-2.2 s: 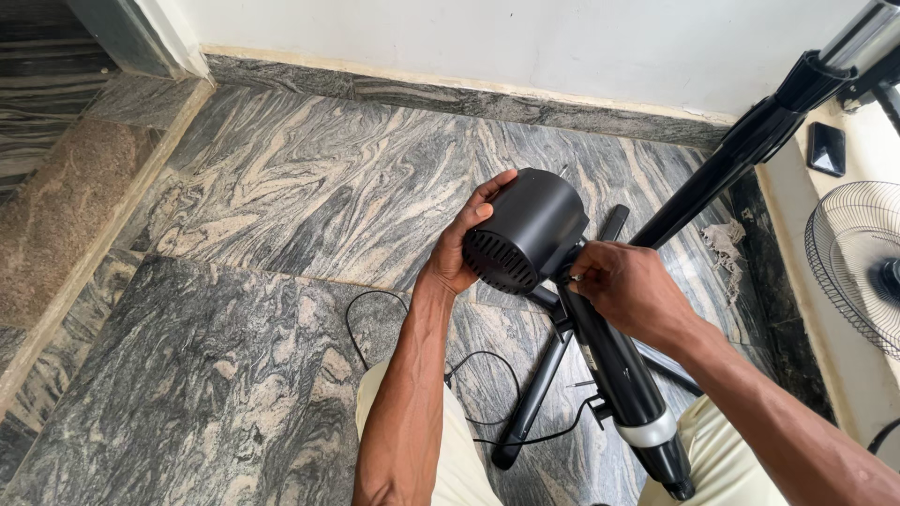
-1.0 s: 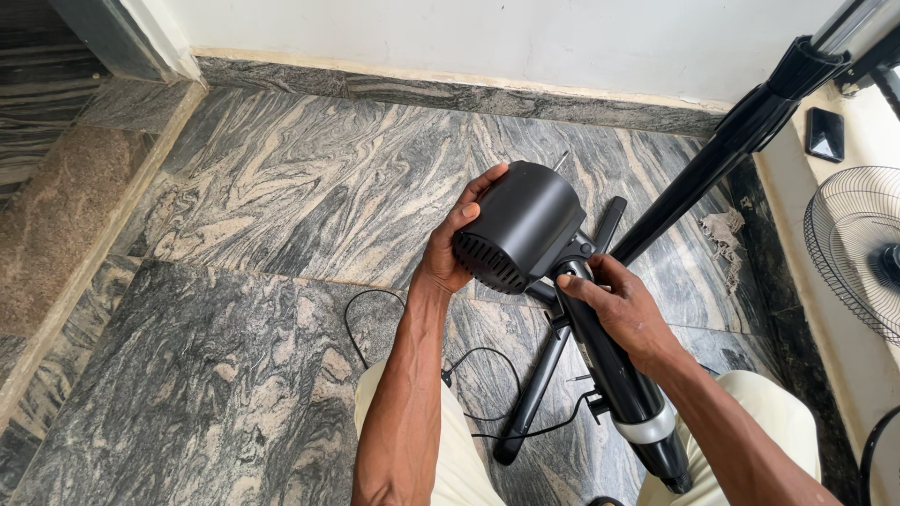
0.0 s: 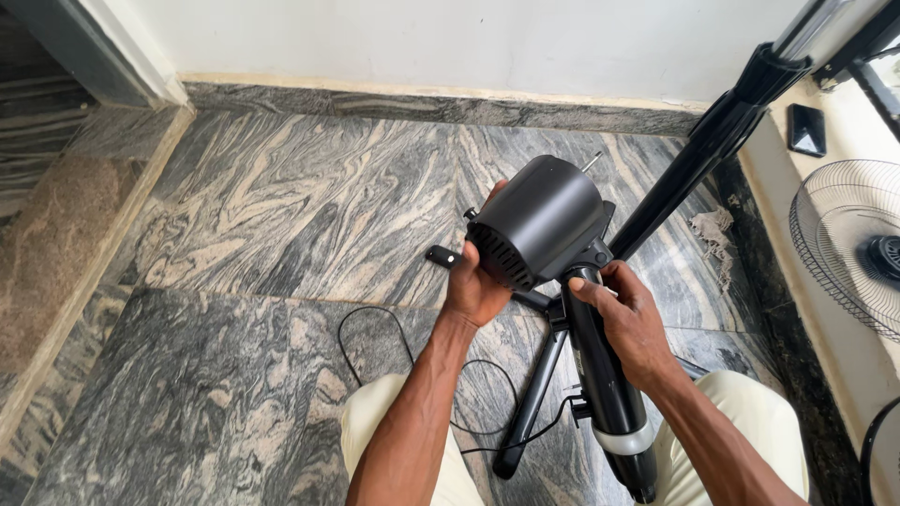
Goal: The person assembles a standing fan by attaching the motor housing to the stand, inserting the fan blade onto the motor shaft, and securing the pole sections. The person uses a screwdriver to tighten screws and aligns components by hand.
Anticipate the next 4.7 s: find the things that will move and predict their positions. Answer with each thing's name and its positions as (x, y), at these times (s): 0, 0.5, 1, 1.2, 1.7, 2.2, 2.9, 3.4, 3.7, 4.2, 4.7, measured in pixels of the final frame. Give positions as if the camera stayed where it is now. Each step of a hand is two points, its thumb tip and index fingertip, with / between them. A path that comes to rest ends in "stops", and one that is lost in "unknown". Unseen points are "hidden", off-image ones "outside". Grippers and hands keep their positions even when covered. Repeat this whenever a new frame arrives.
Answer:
left hand: (469, 251)/(501, 187) (497, 257)/(489, 184) (501, 264)/(487, 197) (500, 265)/(515, 214) (507, 272)/(489, 197) (504, 274)/(491, 202) (498, 266)/(487, 195) stops
right hand: (575, 283)/(582, 279) (585, 267)/(585, 257) (588, 273)/(602, 259) (590, 268)/(598, 263) (605, 263)/(596, 270) (591, 271)/(592, 265) (595, 281)/(596, 267) (600, 278)/(601, 274) (595, 280)/(600, 280) (596, 289)/(601, 270) (591, 270)/(618, 283)

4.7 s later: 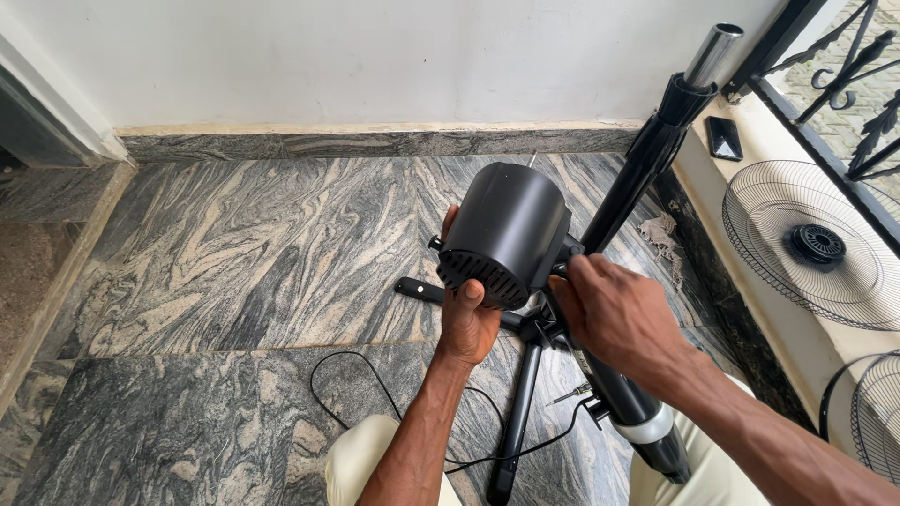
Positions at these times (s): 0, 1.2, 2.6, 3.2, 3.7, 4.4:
small silver screw: hidden (601, 279) (555, 270) (557, 272) (560, 277) (557, 269)
left hand: (477, 290)/(451, 220) (460, 282)/(446, 226) (474, 277)/(452, 215) (477, 278)/(455, 215) (477, 284)/(454, 219) (472, 285)/(449, 218)
right hand: (556, 283)/(582, 293) (604, 288)/(599, 276) (564, 285)/(560, 279) (573, 285)/(562, 275) (569, 283)/(575, 268) (569, 277)/(564, 268)

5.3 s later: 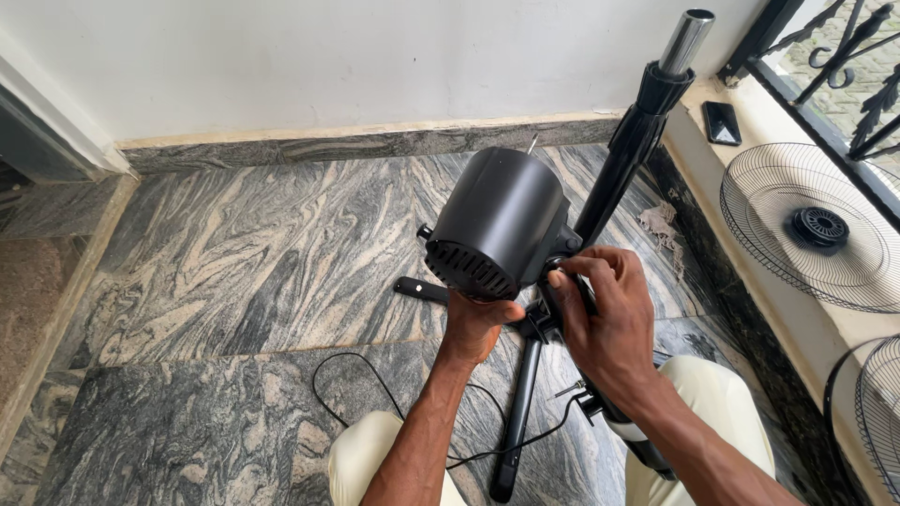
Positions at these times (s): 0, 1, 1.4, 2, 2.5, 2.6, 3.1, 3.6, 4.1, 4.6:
black fan motor housing with neck: (506, 235) (460, 252) (458, 255) (451, 257) (454, 257) (454, 257) (444, 260) (442, 262) (456, 258) (465, 275)
small silver screw: (554, 264) (603, 282) hidden hidden hidden hidden hidden hidden hidden hidden
left hand: (519, 311)/(505, 281) (498, 282)/(479, 262) (496, 285)/(476, 264) (488, 289)/(462, 262) (487, 292)/(466, 265) (487, 291)/(465, 265) (479, 290)/(458, 267) (479, 290)/(451, 266) (477, 317)/(463, 283) (433, 217)/(459, 202)
right hand: (557, 283)/(572, 271) (621, 274)/(614, 277) (559, 316)/(568, 284) (529, 369)/(529, 303) (532, 373)/(530, 309) (532, 372)/(531, 312) (523, 371)/(528, 301) (522, 370)/(527, 303) (538, 373)/(542, 306) (556, 378)/(558, 307)

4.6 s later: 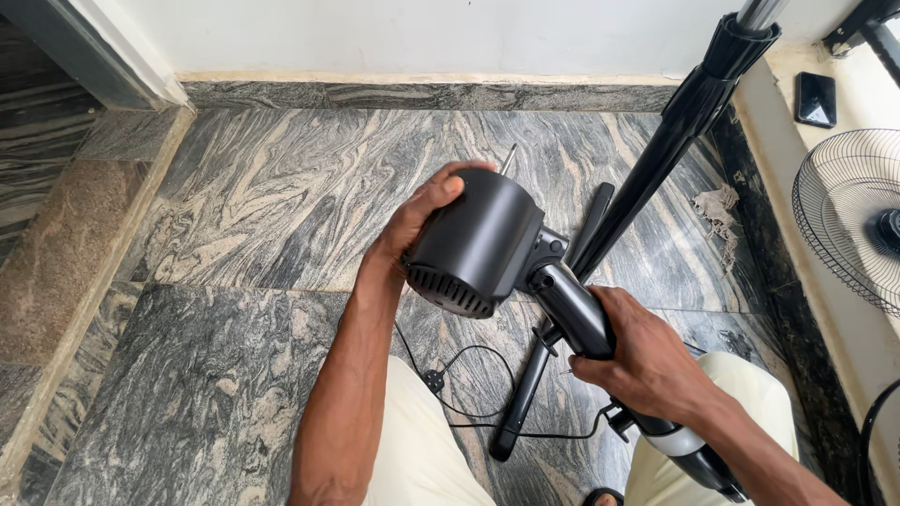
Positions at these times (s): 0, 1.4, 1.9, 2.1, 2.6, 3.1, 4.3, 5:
black fan motor housing with neck: (485, 249) (507, 274) (478, 272) (465, 275) stops
left hand: (455, 185)/(488, 170) (467, 227)/(480, 225) (431, 225)/(443, 224) (419, 222)/(430, 222) (428, 227)/(436, 221) (431, 223)/(441, 218) (432, 224)/(433, 211) (427, 223)/(451, 223)
right hand: (570, 367)/(583, 292) (608, 360)/(595, 300) (576, 353)/(567, 289) (568, 352)/(551, 285) (608, 273)/(595, 262) (549, 301)/(547, 291) (523, 296)/(525, 283) (517, 288)/(535, 283)

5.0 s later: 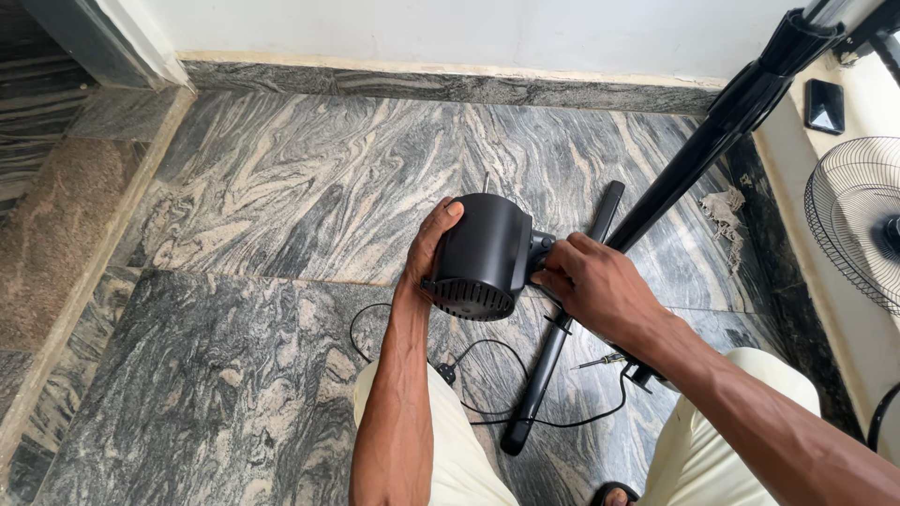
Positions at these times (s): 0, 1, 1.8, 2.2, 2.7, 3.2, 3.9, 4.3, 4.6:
black fan motor housing with neck: (491, 260) (489, 263) (487, 266) (487, 267) (491, 263) (487, 267) (474, 265) (463, 254) (465, 198)
small silver screw: hidden (546, 275) (544, 277) (544, 276) (545, 275) (543, 276) (527, 275) (522, 270) (516, 235)
left hand: (455, 210)/(474, 212) (454, 207)/(465, 214) (452, 213)/(459, 221) (451, 217)/(460, 219) (456, 210)/(464, 215) (448, 215)/(456, 220) (421, 212)/(451, 208) (401, 193)/(445, 182) (470, 230)/(475, 208)
right hand: (540, 278)/(557, 273) (557, 280)/(557, 260) (552, 284)/(552, 259) (550, 287)/(552, 262) (554, 280)/(558, 266) (560, 294)/(563, 254) (643, 360)/(657, 322) (586, 354)/(573, 294) (554, 327)/(559, 286)

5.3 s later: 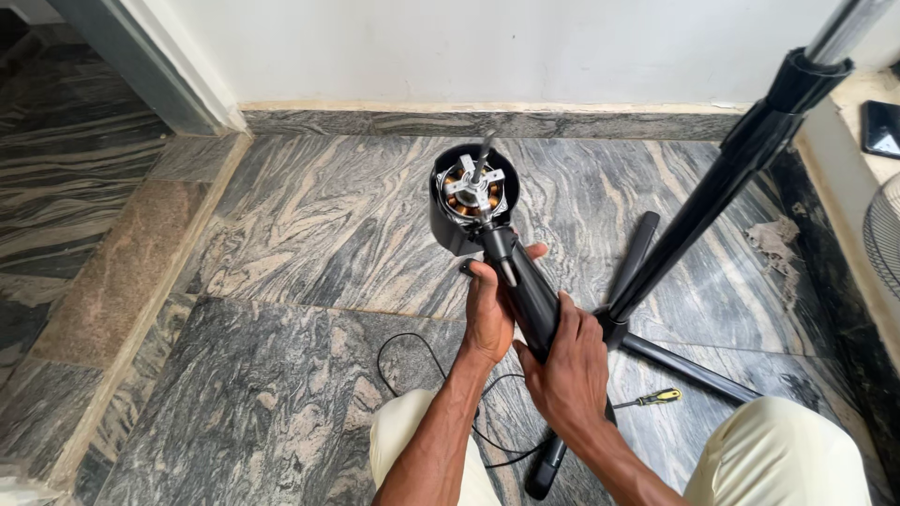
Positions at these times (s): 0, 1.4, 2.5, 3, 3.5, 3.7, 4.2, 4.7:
black fan motor housing with neck: (480, 208) (454, 217) (479, 198) (485, 199) (484, 202) (474, 221) (420, 226) (416, 207)
small silver screw: hidden (507, 263) hidden (516, 248) (517, 242) (507, 252) (463, 244) (469, 239)
left hand: (474, 263)/(517, 234) (518, 283)/(505, 229) (469, 262)/(510, 230) (480, 261)/(512, 232) (495, 256)/(518, 240) (517, 259)/(524, 237) (485, 247)/(482, 228) (489, 275)/(478, 220)
right hand: (522, 348)/(565, 292) (525, 358)/(563, 300) (524, 363)/(545, 318) (537, 363)/(542, 318) (547, 352)/(535, 316) (547, 350)/(530, 322) (566, 395)/(564, 356) (562, 402)/(547, 353)

